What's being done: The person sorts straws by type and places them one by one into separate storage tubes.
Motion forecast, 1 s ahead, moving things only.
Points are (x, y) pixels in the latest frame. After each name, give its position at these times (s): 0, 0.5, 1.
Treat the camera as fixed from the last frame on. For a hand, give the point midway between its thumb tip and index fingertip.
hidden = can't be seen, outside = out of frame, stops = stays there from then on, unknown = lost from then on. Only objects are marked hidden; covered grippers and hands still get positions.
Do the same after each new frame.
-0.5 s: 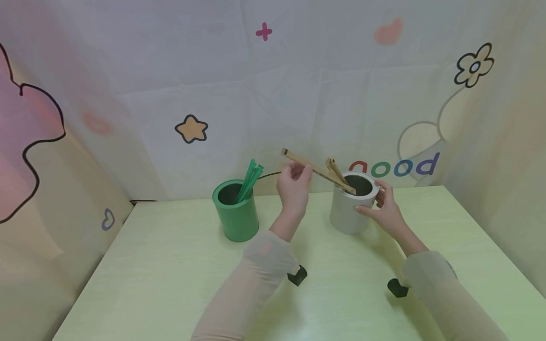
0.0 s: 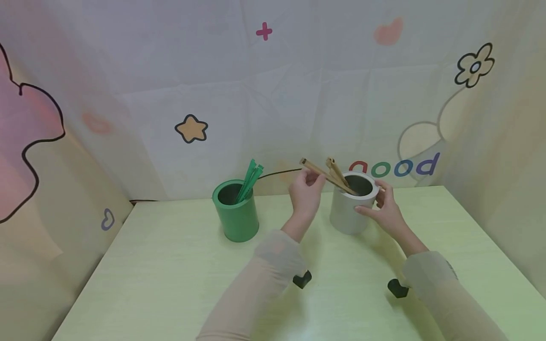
left hand: (323, 174) (335, 182) (333, 191)

